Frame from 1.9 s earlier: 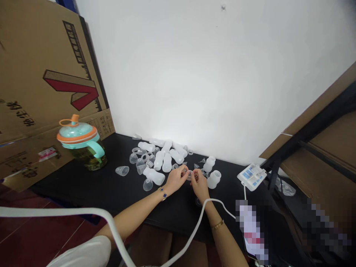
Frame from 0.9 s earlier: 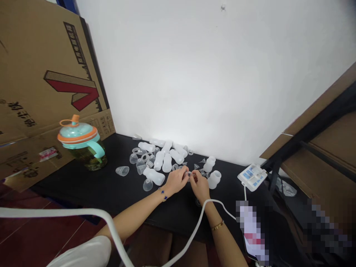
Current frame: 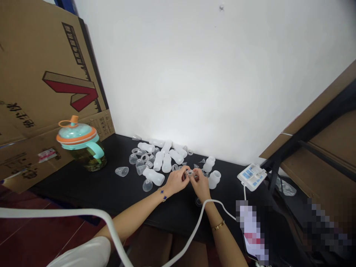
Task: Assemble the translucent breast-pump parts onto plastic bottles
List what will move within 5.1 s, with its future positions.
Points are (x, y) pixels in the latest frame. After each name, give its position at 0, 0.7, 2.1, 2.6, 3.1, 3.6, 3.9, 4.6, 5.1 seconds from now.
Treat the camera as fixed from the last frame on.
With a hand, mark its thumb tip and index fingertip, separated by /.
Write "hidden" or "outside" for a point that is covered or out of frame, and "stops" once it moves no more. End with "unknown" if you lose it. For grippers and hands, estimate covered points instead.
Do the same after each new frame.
left hand: (189, 175)/(190, 171) (189, 173)/(190, 171) (188, 171)/(189, 168) (192, 173)/(191, 164) (193, 175)/(193, 167) (192, 173)/(192, 172) (192, 172)/(192, 171) (187, 164)/(186, 165) (187, 165)/(186, 165)
right hand: (190, 174)/(191, 174) (190, 173)/(191, 173) (189, 173)/(189, 169) (193, 172)/(193, 169) (194, 173)/(195, 171) (193, 173)/(196, 172) (194, 173)/(195, 171) (206, 172)/(215, 160) (207, 171)/(211, 164)

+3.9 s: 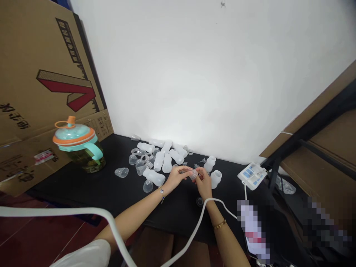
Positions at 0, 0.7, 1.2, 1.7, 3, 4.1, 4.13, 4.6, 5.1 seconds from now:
clear nipple with screw collar: (193, 174) (187, 168) (188, 168) (188, 166) (187, 164) (184, 164) stops
frosted white plastic bottle: (215, 179) (215, 179) (211, 177) (204, 175) (202, 171) (193, 171) stops
left hand: (193, 172)/(193, 171) (187, 164)/(186, 165) (187, 165)/(187, 165) (188, 168)/(186, 163) (183, 162)/(186, 162) stops
right hand: (194, 173)/(195, 170) (207, 172)/(216, 159) (207, 171)/(211, 164) (199, 178)/(203, 171) (206, 167)/(196, 166) (192, 176)/(195, 165) stops

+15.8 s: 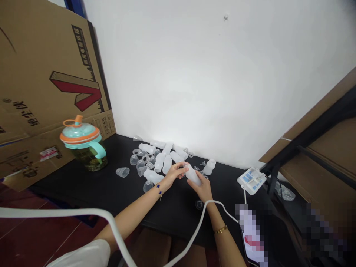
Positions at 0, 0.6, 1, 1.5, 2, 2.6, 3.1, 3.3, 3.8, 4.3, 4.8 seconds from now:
clear nipple with screw collar: (185, 166) (184, 167) (185, 166) (183, 168) (183, 168) (191, 161) (186, 156) (184, 157) (184, 162) (187, 164) (186, 164)
frosted white plastic bottle: (192, 176) (191, 176) (191, 177) (190, 180) (190, 180) (193, 175) (183, 169) (181, 170) (180, 173) (180, 177) (181, 177)
left hand: (188, 168)/(189, 165) (189, 171)/(187, 171) (188, 167)/(190, 162) (186, 165)/(183, 170) (186, 166)/(182, 171) (192, 173)/(193, 167) (184, 163)/(185, 163) (182, 163)/(183, 163) (183, 165)/(182, 168) (185, 168)/(184, 170) (185, 166)/(188, 168)
right hand: (189, 180)/(191, 171) (187, 182)/(189, 172) (188, 180)/(189, 171) (187, 181)/(185, 174) (187, 182)/(184, 176) (192, 176)/(194, 164) (194, 174)/(193, 169) (199, 174)/(198, 170) (194, 179)/(192, 175) stops

